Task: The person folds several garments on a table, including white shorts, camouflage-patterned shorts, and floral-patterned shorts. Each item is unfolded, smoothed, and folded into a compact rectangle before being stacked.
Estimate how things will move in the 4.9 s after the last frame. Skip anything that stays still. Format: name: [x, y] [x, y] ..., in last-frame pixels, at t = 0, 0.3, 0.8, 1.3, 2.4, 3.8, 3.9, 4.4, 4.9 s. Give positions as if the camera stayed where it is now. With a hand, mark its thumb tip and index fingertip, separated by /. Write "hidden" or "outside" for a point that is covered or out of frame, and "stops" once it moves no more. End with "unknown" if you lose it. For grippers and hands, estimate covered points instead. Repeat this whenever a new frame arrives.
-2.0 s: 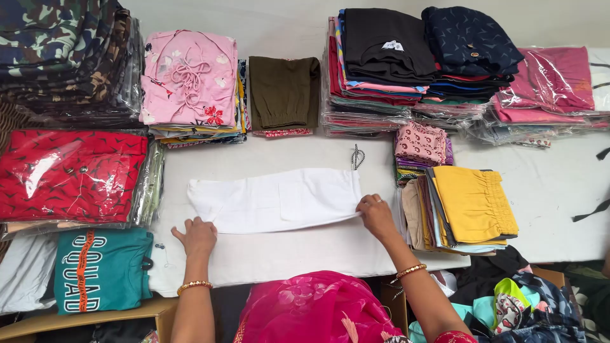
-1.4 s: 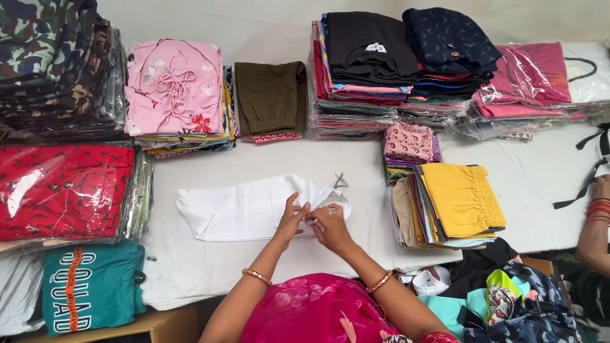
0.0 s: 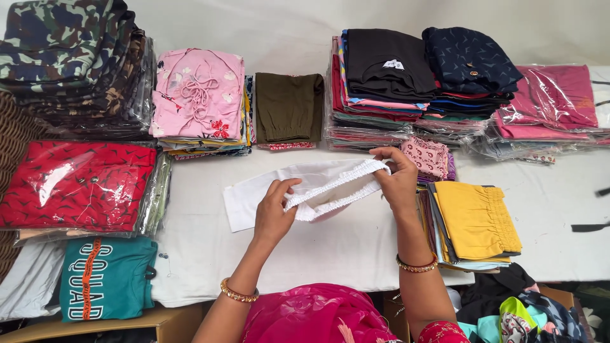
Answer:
white drawstring shorts: [310, 191] [330, 191] [319, 178] [310, 182] [329, 163] [290, 209] [291, 207] [297, 212] [274, 212]
left hand: [294, 208]/[297, 183] [316, 221]/[334, 197] [321, 190]/[331, 194] [313, 196]/[307, 182] [333, 121]/[373, 80] [203, 231]/[205, 227] [207, 224]/[208, 219] [215, 229]/[210, 216] [281, 214]/[286, 211]
right hand: [372, 167]/[371, 153] [392, 160]/[395, 143] [349, 169]/[354, 137] [325, 177]/[336, 169] [304, 223]/[337, 197] [371, 214]/[386, 206] [371, 206]/[389, 200] [382, 212]/[390, 204] [306, 220]/[305, 205]

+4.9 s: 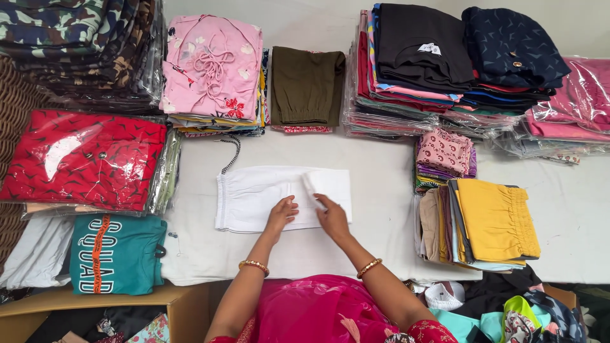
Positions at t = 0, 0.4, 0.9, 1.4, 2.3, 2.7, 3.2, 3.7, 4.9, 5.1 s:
white drawstring shorts: [283, 198] [279, 198] [277, 196] [274, 196] [274, 195] [277, 195] [279, 192] [284, 192] [253, 197] [254, 200]
left hand: [289, 200]/[294, 197] [300, 215]/[307, 194] [291, 213]/[287, 190] [297, 200]/[286, 181] [300, 199]/[305, 179] [276, 199]/[267, 182] [243, 170]/[228, 155] [246, 156]/[244, 144] [239, 199]/[233, 189] [233, 201]/[226, 193]
right hand: [317, 210]/[316, 194] [322, 226]/[320, 208] [334, 209]/[342, 193] [329, 203]/[340, 182] [302, 207]/[303, 184] [321, 196]/[329, 175] [322, 204]/[332, 181] [325, 207]/[336, 179] [270, 223]/[269, 199] [282, 220]/[282, 201]

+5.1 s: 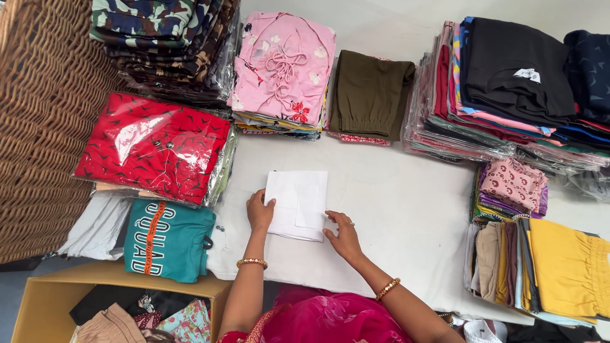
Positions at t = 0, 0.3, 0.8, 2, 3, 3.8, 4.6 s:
white drawstring shorts: [296, 204] [297, 202] [294, 198] [339, 204] [536, 236] [593, 275] [589, 274]
left hand: [275, 201]/[268, 191] [277, 196]/[263, 191] [279, 197]/[267, 194] [326, 230]/[308, 207] [495, 223]/[499, 208] [542, 244]/[558, 215] [525, 317]/[553, 301]
right hand: [324, 231]/[327, 211] [321, 218]/[333, 199] [346, 222]/[356, 206] [364, 221]/[369, 219] [543, 279]/[568, 271] [541, 295]/[550, 301] [595, 290]/outside

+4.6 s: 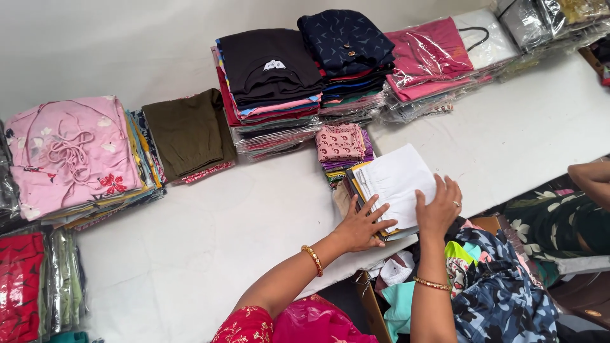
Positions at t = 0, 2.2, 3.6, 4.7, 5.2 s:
white drawstring shorts: [397, 186] [381, 189] stops
blue camouflage pants: [496, 291] [496, 291] [245, 260] [205, 242] [195, 241]
left hand: [385, 246]/[396, 220] [265, 311]/[273, 292] [185, 250]/[182, 247] [156, 292]/[146, 276] [134, 299]/[137, 302]

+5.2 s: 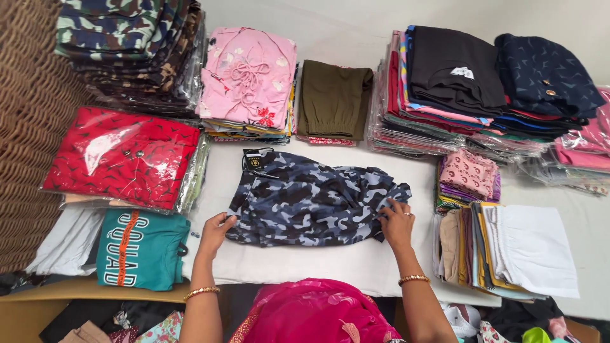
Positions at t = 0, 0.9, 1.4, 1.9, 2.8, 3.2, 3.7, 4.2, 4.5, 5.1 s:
blue camouflage pants: [315, 200] [308, 217] [306, 217] [309, 219] [310, 219] [311, 217] [311, 217] [318, 221] [314, 219] [310, 221]
left hand: [237, 219]/[236, 222] [235, 254]/[236, 246] [244, 262]/[245, 253] [248, 237]/[244, 223] [272, 221]/[271, 213] [258, 216]/[256, 207] [269, 193]/[261, 192] [288, 227]/[276, 206] [266, 225]/[252, 209] [251, 264]/[244, 254]
right hand: [381, 221]/[381, 213] [359, 233]/[359, 217] [299, 277]/[284, 253] [294, 280]/[283, 269] [313, 272]/[301, 255] [314, 272]/[302, 256] [313, 267]/[303, 254] [284, 213]/[275, 199] [270, 196]/[270, 190] [273, 167]/[276, 163]

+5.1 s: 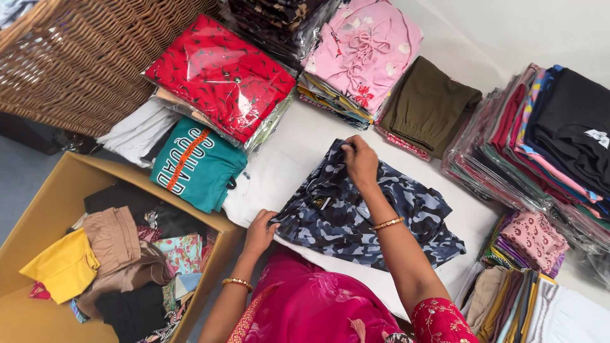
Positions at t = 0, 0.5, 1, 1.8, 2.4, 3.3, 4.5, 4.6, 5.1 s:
blue camouflage pants: [362, 212] [364, 213] [374, 219] [396, 225] [361, 207] [293, 193] [335, 190] [337, 195] [378, 158]
left hand: [277, 226]/[276, 213] [279, 223]/[283, 214] [301, 216]/[306, 208] [331, 212]/[338, 185] [314, 195]/[317, 185] [240, 177]/[230, 170] [230, 132]/[227, 135] [239, 143]/[237, 142] [277, 112]/[279, 105]
right hand: [344, 146]/[348, 143] [362, 143]/[364, 141] [333, 173]/[340, 171] [342, 214]/[344, 202] [368, 222]/[375, 194] [354, 236]/[355, 224] [429, 244]/[428, 239] [417, 249]/[416, 242] [504, 243]/[515, 237]

